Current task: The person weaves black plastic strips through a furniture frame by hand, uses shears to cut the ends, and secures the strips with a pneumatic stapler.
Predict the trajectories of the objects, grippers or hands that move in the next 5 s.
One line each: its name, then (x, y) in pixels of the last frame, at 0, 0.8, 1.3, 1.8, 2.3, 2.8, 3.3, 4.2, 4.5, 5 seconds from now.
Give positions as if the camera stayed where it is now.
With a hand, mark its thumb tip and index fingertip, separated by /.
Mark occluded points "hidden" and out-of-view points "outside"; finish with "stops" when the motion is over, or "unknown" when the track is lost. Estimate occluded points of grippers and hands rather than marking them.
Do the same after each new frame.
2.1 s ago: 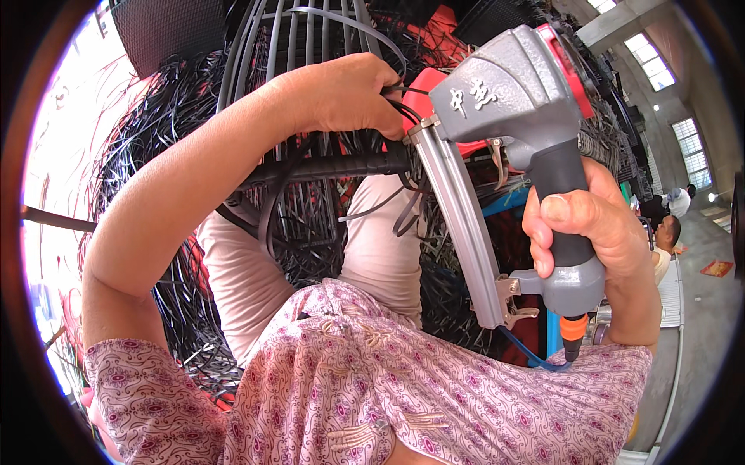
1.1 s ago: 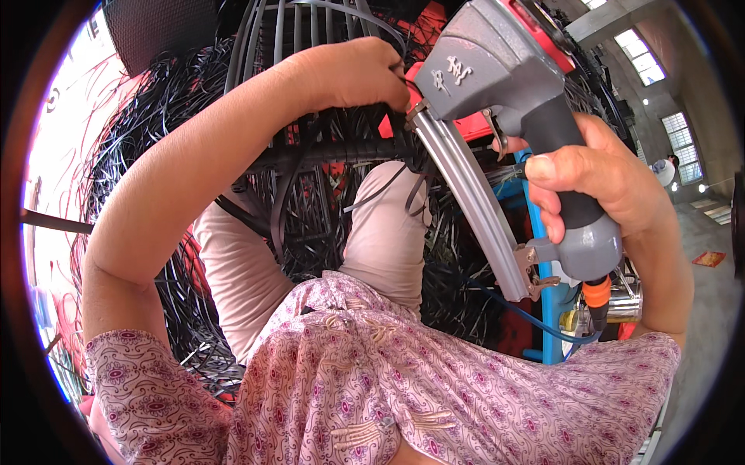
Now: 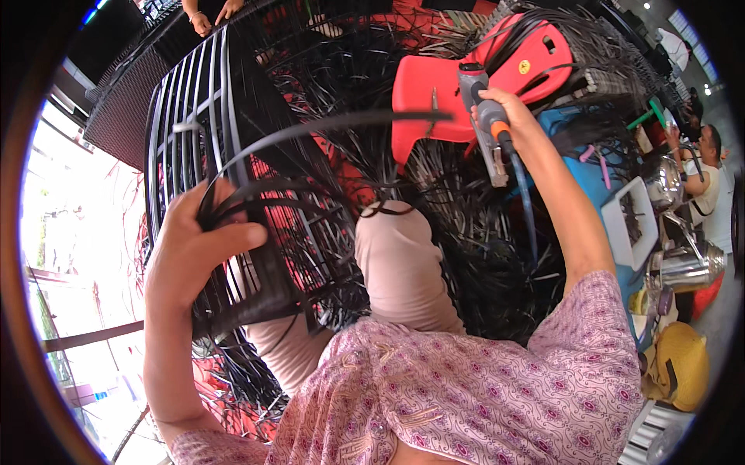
grey pneumatic stapler: (483, 114) (454, 84) (454, 88) stops
black slatted furniture frame: (247, 174) (240, 178) (247, 183) (231, 197) (198, 212) (225, 261) (260, 269) (264, 258) stops
bunch of black plastic strips: (223, 203) (145, 189) (147, 187) (133, 201) (113, 270) (149, 330) (187, 334) (195, 345) (190, 358) (193, 351)
left hand: (257, 226)/(231, 224) (133, 184)/(145, 226) (136, 180)/(146, 220) (121, 203)/(132, 237) (104, 263)/(115, 285) (146, 333)/(155, 343) (184, 340)/(189, 347) (190, 341)/(201, 342) (184, 351)/(193, 351) (189, 338)/(200, 334)
right hand: (482, 92)/(480, 97) (436, 91)/(437, 81) (433, 98)/(435, 95) (396, 82)/(400, 77) (249, 194)/(234, 167) (229, 219)/(219, 210) (241, 219)/(230, 212) (221, 270)/(225, 267) (197, 327)/(211, 320) (200, 325)/(208, 323)

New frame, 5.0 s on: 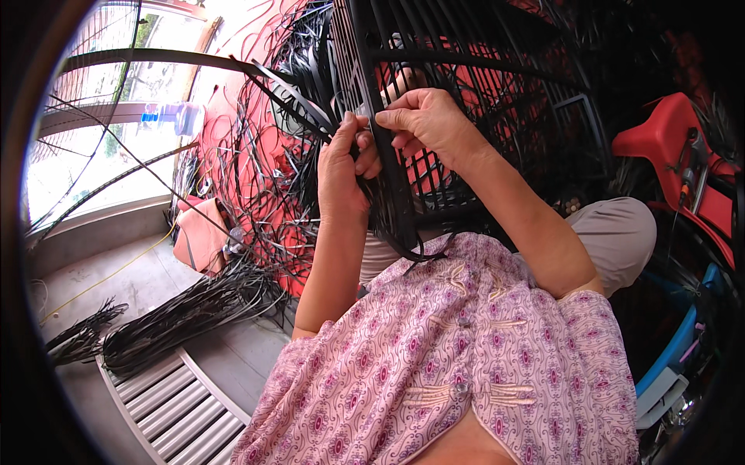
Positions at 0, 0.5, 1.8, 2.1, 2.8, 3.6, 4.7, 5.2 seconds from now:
pink-handled shears: hidden (717, 343) hidden hidden (623, 173) (402, 267) (458, 162) (455, 152)
bunch of black plastic strips: (335, 133) (349, 116) (353, 128) (352, 137) (346, 147) (342, 202) (322, 186) (324, 185)
left hand: (345, 115)/(364, 121) (374, 111)/(368, 121) (385, 112)/(374, 114) (386, 129)/(373, 131) (368, 137)/(366, 140) (371, 211)/(368, 188) (320, 167)/(343, 178) (320, 166)/(342, 179)
right hand: (379, 114)/(385, 119) (477, 119)/(468, 120) (696, 367)/(694, 356) unknown

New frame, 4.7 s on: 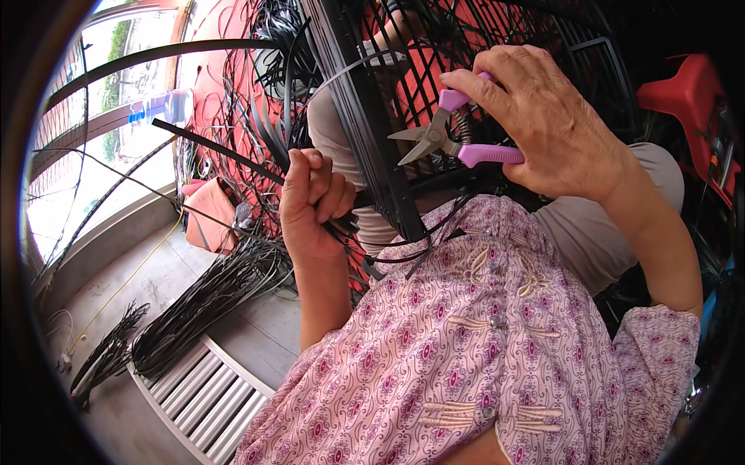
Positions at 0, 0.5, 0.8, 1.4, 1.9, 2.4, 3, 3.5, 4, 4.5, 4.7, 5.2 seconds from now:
pink-handled shears: (456, 133) (452, 118) (441, 140) (442, 79) (440, 71) (440, 89) (445, 90) (444, 100) (445, 98) (438, 130) (457, 116) (460, 86)
bunch of black plastic strips: (293, 177) (295, 177) (294, 179) (290, 179) (292, 178) (294, 177) (303, 114) (311, 90) (319, 93) (327, 94) (329, 103) (284, 134)
left hand: (288, 154)/(316, 164) (289, 153)/(315, 166) (288, 156)/(314, 170) (288, 160)/(311, 173) (289, 159)/(312, 175) (289, 159)/(314, 173) (353, 85)/(343, 102) (365, 79)/(360, 92) (365, 81)/(347, 98) (364, 84)/(340, 96) (375, 84)/(363, 94) (292, 106)/(321, 102)
right hand: (494, 143)/(458, 76) (493, 123)/(434, 70) (492, 122)/(429, 85) (486, 87)/(426, 23) (489, 85)/(425, 19) (501, 86)/(432, 37) (497, 90)/(435, 41) (504, 112)/(451, 45) (504, 103)/(442, 39) (487, 133)/(440, 83) (498, 123)/(463, 64) (505, 75)/(447, 132)

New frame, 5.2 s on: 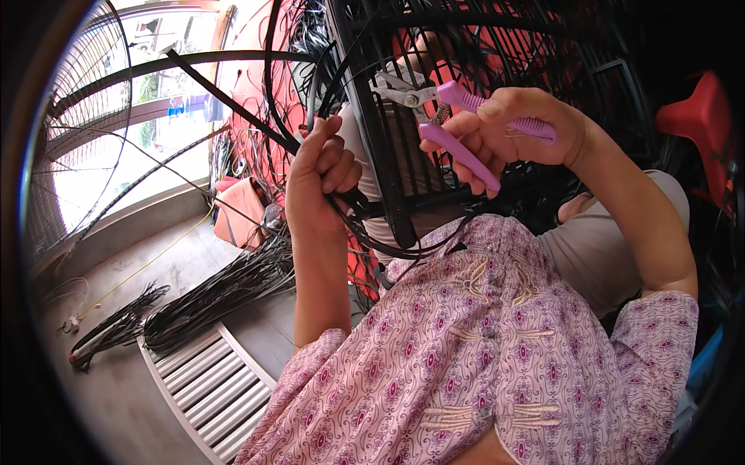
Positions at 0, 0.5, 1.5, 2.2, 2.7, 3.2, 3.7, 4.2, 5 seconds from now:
pink-handled shears: (448, 113) (443, 124) (440, 119) (448, 121) (438, 125) (429, 122) (427, 123) (429, 127) (423, 116)
bunch of black plastic strips: (307, 146) (310, 179) (341, 170) (345, 182) (343, 180) (349, 174) (353, 149) (335, 141) (341, 151)
left hand: (315, 124)/(339, 122) (300, 165)/(316, 166) (377, 153)/(375, 150) (330, 161)/(354, 166) (327, 160)/(350, 163) (415, 166)/(379, 150) (389, 132)/(366, 133) (373, 129)/(373, 129) (369, 137)/(369, 136)
right hand: (483, 102)/(440, 152) (477, 93)/(436, 170) (478, 79)/(431, 167) (487, 88)/(442, 168) (474, 90)/(429, 171) (464, 102)/(419, 165) (462, 107)/(426, 161) (467, 112)/(420, 167) (456, 93)/(416, 160)

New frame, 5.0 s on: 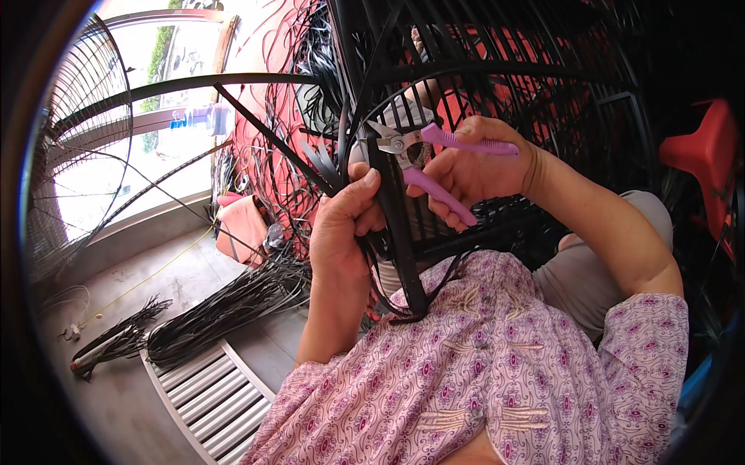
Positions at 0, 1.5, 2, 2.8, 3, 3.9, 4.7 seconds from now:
pink-handled shears: (425, 153) (443, 224) (442, 219) (693, 283) (683, 283) (678, 276) (676, 274)
bunch of black plastic strips: (340, 191) (284, 236) (280, 217) (283, 247) (296, 239) (314, 220) (312, 216)
left hand: (369, 175)/(369, 174) (334, 224)/(314, 208) (322, 195)/(306, 184) (262, 214)/(275, 212) (276, 210)/(287, 210) (308, 191)/(324, 192) (303, 186)/(323, 184)
right hand: (459, 128)/(417, 198) (482, 234)/(456, 174) (476, 218)/(468, 180) (706, 327)/(670, 220) (697, 326)/(664, 228) (694, 314)/(661, 227) (694, 315)/(661, 226)

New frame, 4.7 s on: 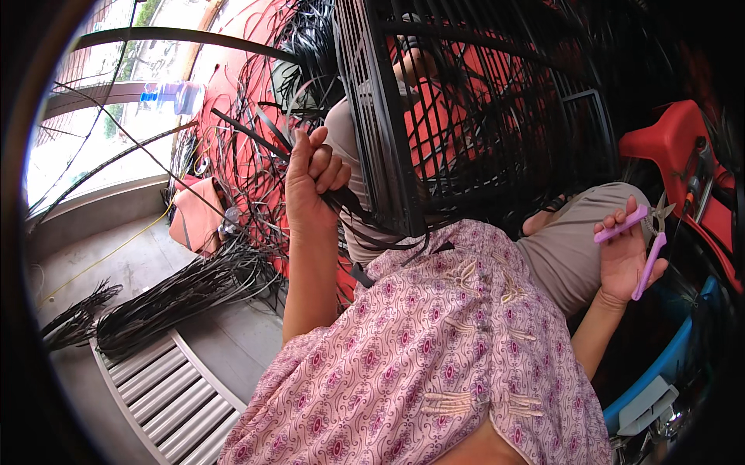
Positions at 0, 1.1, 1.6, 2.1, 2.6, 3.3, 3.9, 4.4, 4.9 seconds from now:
pink-handled shears: (647, 230) hidden (626, 217) (650, 248) (706, 330) (695, 365) (677, 407) hidden hidden
bunch of black plastic strips: (305, 165) (326, 193) (361, 236) (390, 235) (358, 237) (352, 273) hidden hidden hidden
left hand: (300, 134)/(323, 133) (342, 169)/(361, 181) (385, 227)/(396, 239) (420, 238)/(413, 242) (382, 211)/(383, 246) (349, 230)/(393, 300) unknown

